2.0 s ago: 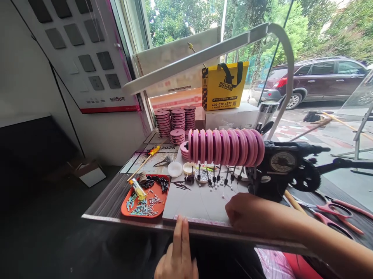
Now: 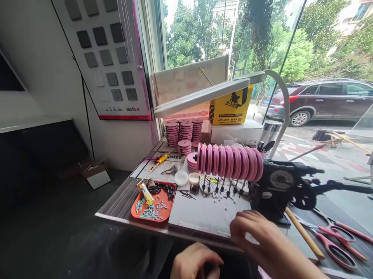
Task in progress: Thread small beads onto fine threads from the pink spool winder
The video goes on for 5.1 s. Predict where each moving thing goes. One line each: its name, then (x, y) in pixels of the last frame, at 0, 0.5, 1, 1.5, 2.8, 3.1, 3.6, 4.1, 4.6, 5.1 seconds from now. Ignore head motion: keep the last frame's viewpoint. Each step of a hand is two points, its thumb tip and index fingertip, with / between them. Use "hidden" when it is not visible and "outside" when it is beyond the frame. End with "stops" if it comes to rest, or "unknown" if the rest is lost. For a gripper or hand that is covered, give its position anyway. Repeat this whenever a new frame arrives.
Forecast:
fine pink thread: hidden (224, 219) (225, 222) (227, 219) (227, 217) (228, 218) (230, 220) (235, 227) (237, 225) (239, 227)
right hand: (231, 233)/(239, 246) (224, 238)/(227, 248) (234, 241)/(231, 243) (232, 237)/(232, 251) (229, 236)/(227, 246) (230, 239)/(229, 248) (235, 239)/(237, 252) (244, 247)/(239, 249) (234, 244)/(229, 251) (237, 245)/(235, 254)

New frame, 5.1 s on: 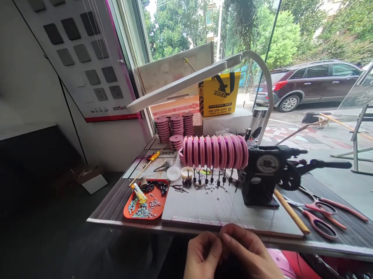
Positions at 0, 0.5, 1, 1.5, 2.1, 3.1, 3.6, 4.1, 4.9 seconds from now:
small black bead piece: (220, 236) (219, 237) (219, 236) (219, 238) (222, 244) hidden hidden (214, 245) (224, 255)
left hand: (224, 238)/(223, 258) (223, 239)/(224, 257) (223, 237)/(224, 258) (220, 239)/(223, 255) (226, 247)/(231, 262) unknown
right hand: (223, 236)/(223, 244) (222, 237)/(220, 244) (222, 233)/(220, 243) (223, 237)/(219, 241) (225, 238)/(223, 245) (277, 232)/(272, 223) unknown

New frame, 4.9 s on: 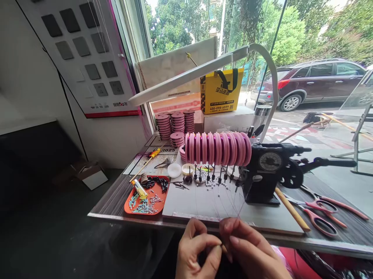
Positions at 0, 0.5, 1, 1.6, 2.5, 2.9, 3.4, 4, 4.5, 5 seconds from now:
fine pink thread: (233, 211) (233, 222) (233, 222) (233, 195) (233, 221) (230, 211) (221, 206) (221, 201) (228, 217) (227, 217)
small black bead piece: (225, 250) (223, 249) hidden hidden (228, 249) (225, 244) (221, 239) (222, 242) stops
left hand: (221, 243)/(226, 252) (221, 245)/(226, 259) (221, 250)/(223, 260) (210, 239)/(220, 238) (226, 253)/(226, 253) (226, 248)/(227, 258) (221, 234)/(223, 248) (217, 239)/(224, 239) (222, 248)/(225, 249) (221, 248)/(222, 248)

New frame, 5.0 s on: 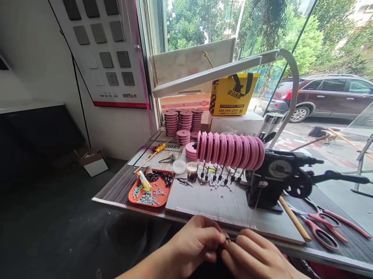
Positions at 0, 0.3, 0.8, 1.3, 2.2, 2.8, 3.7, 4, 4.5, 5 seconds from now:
fine pink thread: (233, 215) (230, 199) (233, 212) (233, 214) (232, 205) (236, 219) (226, 200) (232, 215) (222, 197) (227, 212)
small black bead piece: (227, 239) (226, 237) (224, 235) (224, 237) (221, 237) (229, 251) (224, 242) (222, 239) (221, 238) (219, 236)
left hand: (225, 243)/(225, 243) (218, 230)/(222, 237) (223, 239)/(223, 239) (221, 240)/(222, 240) (221, 240)/(218, 241) (226, 252)/(225, 251) (217, 233)/(222, 242) (218, 244)/(221, 243) (210, 236)/(219, 238) (215, 239)/(217, 236)
right hand: (230, 254)/(227, 259) (225, 221)/(222, 228) (226, 245)/(225, 255) (224, 250)/(221, 255) (224, 252)/(231, 264) (242, 271)/(236, 275) (219, 218)/(222, 216) (226, 254)/(220, 259) (213, 211)/(216, 223) (220, 250)/(214, 254)

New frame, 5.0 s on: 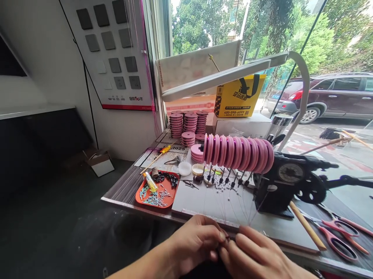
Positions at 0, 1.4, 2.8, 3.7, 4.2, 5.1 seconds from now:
fine pink thread: (236, 215) (226, 198) (233, 204) (236, 219) (230, 199) (234, 216)
left hand: (224, 242)/(226, 239) (214, 233)/(222, 233) (222, 237)/(226, 247) (222, 245)/(224, 246) (212, 236)/(220, 237) (222, 245)/(221, 245)
right hand: (230, 253)/(223, 256) (219, 212)/(222, 221) (224, 231)/(224, 240) (232, 259)/(221, 257) (215, 212)/(221, 224) (229, 259)/(220, 256)

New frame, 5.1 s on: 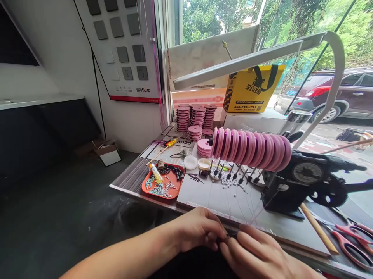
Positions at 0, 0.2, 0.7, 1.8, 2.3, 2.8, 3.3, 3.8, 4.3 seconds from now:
fine pink thread: (240, 211) (240, 211) (238, 202) (253, 227) (256, 230) (263, 233) (267, 236) (267, 236) (259, 227)
small black bead piece: (229, 237) (230, 238) hidden (240, 253) (244, 258) (251, 262) (255, 268) (253, 268) (252, 267)
left hand: (226, 237)/(224, 237) (228, 240)/(225, 238) (228, 230)/(222, 238) (238, 253)/(237, 251) (246, 259)/(241, 262) (252, 266)/(250, 271) (257, 274)/(256, 274) (259, 271)/(253, 274) (246, 277)/(251, 268)
right hand: (234, 251)/(223, 247) (236, 252)/(221, 248) (223, 226)/(224, 238) (273, 274)/(251, 270) (252, 271)/(243, 271) (269, 262)/(265, 263) outside/(265, 261) outside/(262, 267) (257, 251)/(254, 262)

